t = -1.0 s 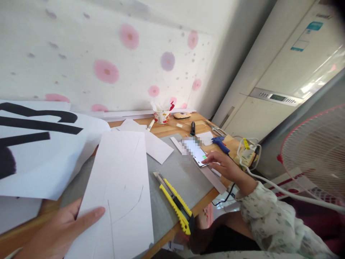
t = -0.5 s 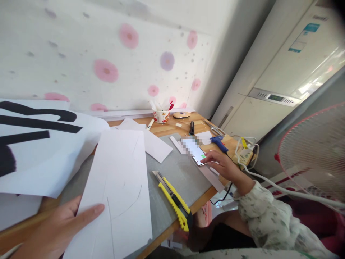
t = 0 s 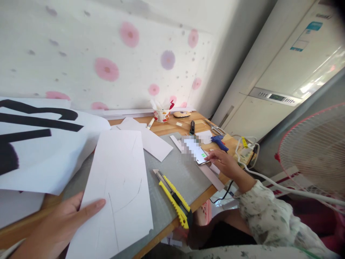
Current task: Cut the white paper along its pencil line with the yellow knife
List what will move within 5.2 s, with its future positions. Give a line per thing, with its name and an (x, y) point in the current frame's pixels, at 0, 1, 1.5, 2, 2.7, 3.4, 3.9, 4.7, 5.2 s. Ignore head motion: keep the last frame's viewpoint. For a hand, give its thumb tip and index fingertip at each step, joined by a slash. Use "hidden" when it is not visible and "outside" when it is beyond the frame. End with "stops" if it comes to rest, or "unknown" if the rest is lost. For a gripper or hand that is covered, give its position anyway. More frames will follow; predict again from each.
white paper with pencil line: (116, 191) (119, 192) (124, 194) (130, 196) (138, 201) (141, 196) stops
left hand: (111, 209)/(109, 192) (111, 211)/(111, 191) (111, 200)/(117, 187) unknown

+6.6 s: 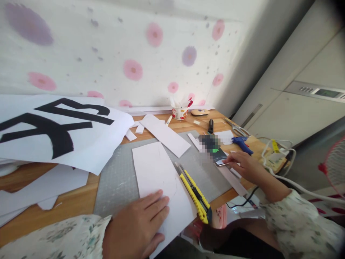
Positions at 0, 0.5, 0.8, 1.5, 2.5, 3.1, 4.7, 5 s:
left hand: (158, 234)/(171, 212) (162, 247)/(173, 203) (156, 220)/(162, 177) (155, 177)/(159, 150) (176, 220)/(175, 177) (186, 258)/(184, 194) unknown

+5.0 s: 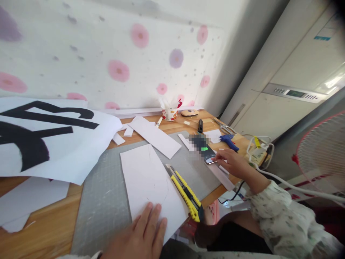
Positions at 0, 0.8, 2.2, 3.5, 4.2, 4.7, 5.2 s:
yellow utility knife: (185, 193) (185, 193) (185, 193) (188, 188) (178, 194) (187, 194) (197, 193)
right hand: (216, 159)/(216, 162) (216, 159)/(217, 162) (216, 159)/(216, 162) (182, 184)/(181, 171) (180, 186)/(171, 178) (172, 188)/(175, 172) (179, 184)/(180, 177)

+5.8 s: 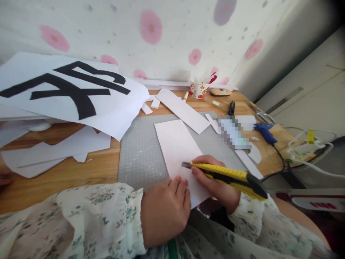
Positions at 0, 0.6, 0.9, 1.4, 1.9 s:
yellow utility knife: (225, 176) (225, 177) (224, 182) (229, 189) (230, 198)
left hand: (186, 206)/(189, 190) (186, 203)/(189, 190) (186, 201)/(189, 190) stops
right hand: (193, 167)/(192, 164) (192, 168)/(191, 165) (193, 169)/(192, 167) (197, 173)/(195, 171) (198, 178)/(195, 176)

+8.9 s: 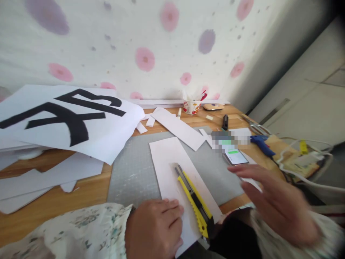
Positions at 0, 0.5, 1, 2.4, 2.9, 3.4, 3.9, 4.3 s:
yellow utility knife: (195, 201) (195, 201) (195, 201) hidden (228, 208) (225, 206) (221, 200) (221, 195)
left hand: (188, 232)/(184, 224) (185, 231)/(184, 225) (182, 233)/(183, 224) (185, 234)/(184, 223) (185, 233)/(185, 222) (186, 232)/(185, 220) (182, 226)/(186, 219) (183, 227)/(187, 219)
right hand: (242, 179)/(235, 172) (242, 165)/(239, 161) (242, 163)/(240, 160) unknown

